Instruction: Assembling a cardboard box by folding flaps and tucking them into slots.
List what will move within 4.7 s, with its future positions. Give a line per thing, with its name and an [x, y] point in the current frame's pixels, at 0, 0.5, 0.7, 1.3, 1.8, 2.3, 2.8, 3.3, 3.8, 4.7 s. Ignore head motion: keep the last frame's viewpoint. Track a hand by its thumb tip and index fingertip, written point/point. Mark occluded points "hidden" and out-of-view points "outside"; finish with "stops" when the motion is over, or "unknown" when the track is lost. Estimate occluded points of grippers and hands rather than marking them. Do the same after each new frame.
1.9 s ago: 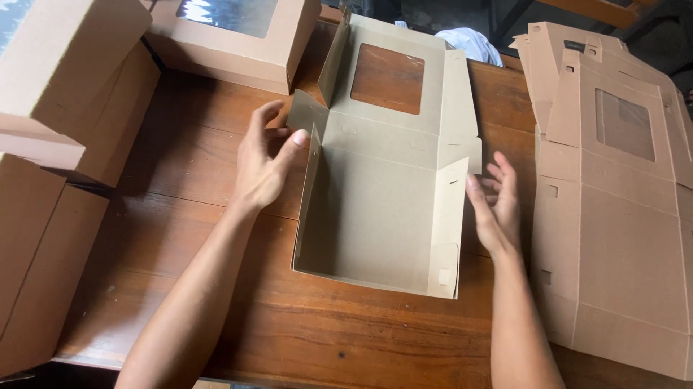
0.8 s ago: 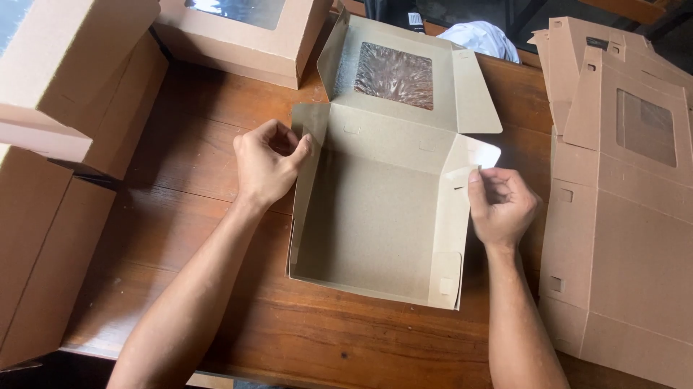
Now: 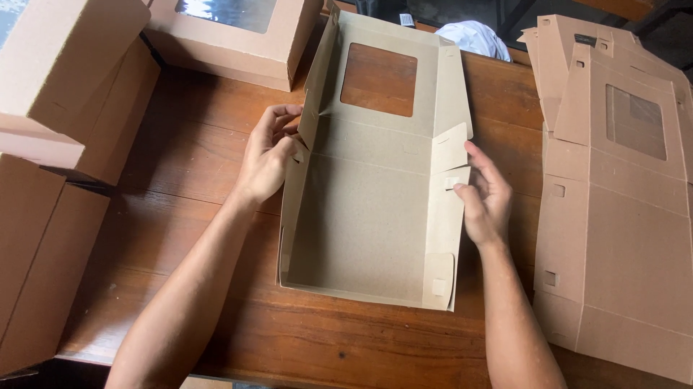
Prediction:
brown cardboard box with window lid: [371, 175] [371, 178] [371, 179] [376, 182] [380, 187] [379, 192] [368, 184] [366, 182] [368, 170] [370, 173]
left hand: [294, 146]/[305, 109] [291, 150]/[306, 92] [293, 147]/[302, 95] [319, 148]/[321, 107] [337, 149]/[318, 135] [338, 177]/[300, 156] [283, 180]/[293, 140] [298, 190]/[293, 155] [300, 177]/[298, 154] [417, 223]/[431, 200]
right hand: [459, 186]/[466, 145] [460, 190]/[463, 140] [464, 187]/[461, 147] [457, 191]/[450, 144] [451, 209]/[460, 145] [444, 209]/[461, 170] [440, 201]/[455, 163] [440, 217]/[448, 170] [437, 193]/[442, 178] [433, 189]/[445, 174]

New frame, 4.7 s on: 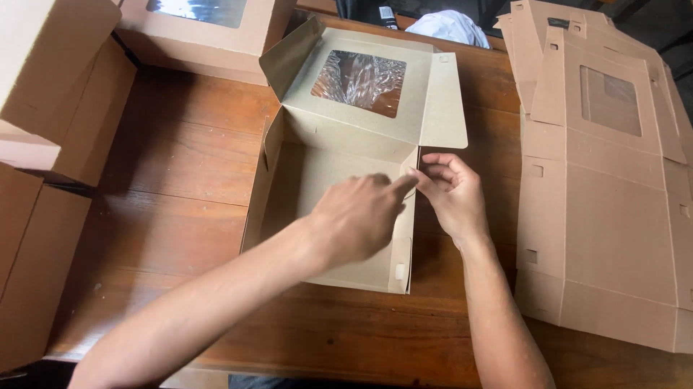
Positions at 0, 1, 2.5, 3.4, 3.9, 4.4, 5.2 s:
brown cardboard box with window lid: [346, 160] [349, 161] [351, 162] [351, 165] [352, 165] [354, 164] [365, 173]
left hand: [394, 205]/[407, 183] [407, 171]/[416, 159] [407, 173]/[412, 169] [416, 178]/[412, 171] [417, 171]/[414, 169] [406, 193]/[413, 182] [398, 203]/[407, 177]
right hand: [410, 172]/[422, 158] [422, 178]/[426, 152] [421, 176]/[424, 151] [429, 168]/[431, 158] [430, 166]/[430, 154] [424, 168]/[425, 165] [434, 189]/[442, 211]

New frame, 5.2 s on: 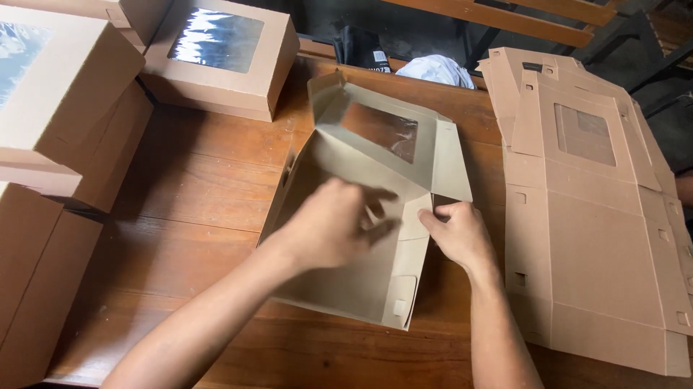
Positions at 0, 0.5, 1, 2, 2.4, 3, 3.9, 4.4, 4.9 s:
brown cardboard box with window lid: [360, 200] [348, 203] [358, 212] [369, 219] [369, 220] [369, 220] [364, 214] stops
left hand: [388, 226]/[396, 203] [273, 161]/[274, 162] [311, 201]/[306, 172] [323, 213]/[315, 173] [302, 194]/[317, 183] [314, 208]/[320, 194] [304, 211]/[318, 186] [302, 216]/[316, 193] [305, 215]/[318, 183]
right hand: [424, 215]/[432, 235] [418, 214]/[430, 239] [421, 220]/[438, 246] [428, 226]/[444, 252] [423, 232]/[447, 259] [430, 225]/[450, 251] [424, 229]/[447, 250] [426, 231]/[447, 252] [424, 224]/[442, 241]

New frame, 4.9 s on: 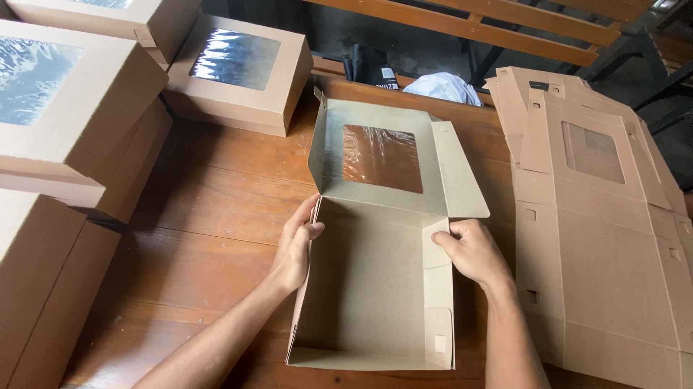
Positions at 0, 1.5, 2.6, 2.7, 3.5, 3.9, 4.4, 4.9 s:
brown cardboard box with window lid: [378, 224] [375, 223] [389, 216] [395, 218] [407, 217] [409, 221] [405, 223] [406, 226]
left hand: [321, 228]/[332, 196] [317, 227]/[330, 202] [359, 240]/[330, 224] [363, 246]/[335, 226] [354, 238]/[346, 219] [341, 235]/[341, 224] [340, 236]/[345, 226] [342, 241]/[345, 230]
right hand: [435, 239]/[454, 256] [432, 236]/[456, 257] [392, 255]/[400, 256] [382, 260]/[383, 255] [361, 227]/[372, 207] [362, 209]/[359, 209] [354, 232]/[355, 219] [354, 233]/[353, 219]

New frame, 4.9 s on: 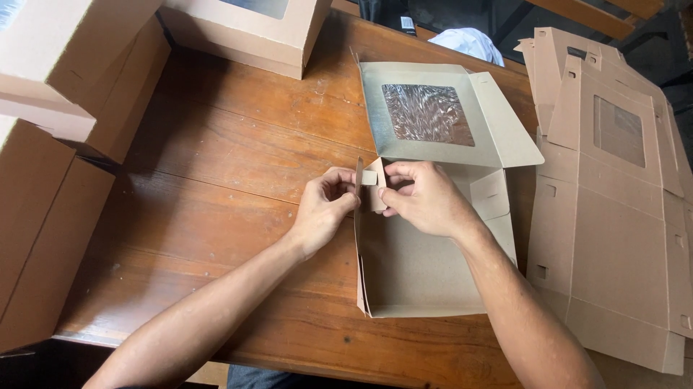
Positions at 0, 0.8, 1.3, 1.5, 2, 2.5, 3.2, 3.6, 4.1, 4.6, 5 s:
left hand: [359, 203]/[363, 191] [361, 193]/[351, 198] [359, 189]/[351, 198] [361, 190]/[354, 198] [359, 191]/[351, 199] [363, 192]/[353, 200] [369, 190]/[363, 197] [367, 193]/[361, 199] [363, 192]/[359, 197] [364, 192]/[360, 198] [363, 188]/[358, 192]
right hand: [377, 195]/[374, 180] [366, 205]/[371, 185] [368, 209]/[377, 183] [366, 209]/[376, 182] [371, 207]/[380, 177] [371, 204]/[375, 181] [373, 204]/[378, 181] [373, 202]/[377, 181] [361, 211]/[374, 177] [364, 217]/[372, 179] [358, 221]/[365, 178]

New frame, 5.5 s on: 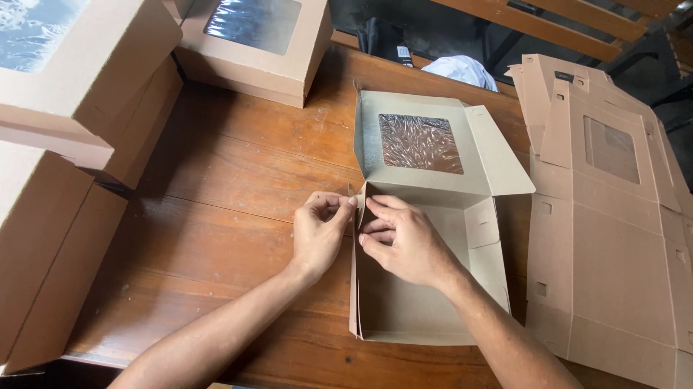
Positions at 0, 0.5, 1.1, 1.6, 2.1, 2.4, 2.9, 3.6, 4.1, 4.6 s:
brown cardboard box with window lid: [422, 216] [422, 216] [409, 210] [412, 207] [411, 207] [405, 208] [382, 191] [371, 194] [379, 196] [376, 200]
left hand: [351, 199]/[351, 203] [354, 197]/[354, 202] [350, 197]/[357, 202] [356, 196]/[352, 192] [350, 197]/[355, 188] [344, 193]/[346, 186] [331, 170]/[315, 164] [303, 187]/[295, 196] [303, 189]/[304, 205] [305, 192]/[305, 208]
right hand: [359, 239]/[366, 201] [353, 243]/[361, 201] [346, 244]/[344, 223] [356, 255]/[354, 202] [352, 265]/[347, 202] [363, 254]/[360, 186] [477, 186]/[479, 216] [440, 201]/[427, 211] [434, 195]/[426, 193] [441, 199]/[434, 188]

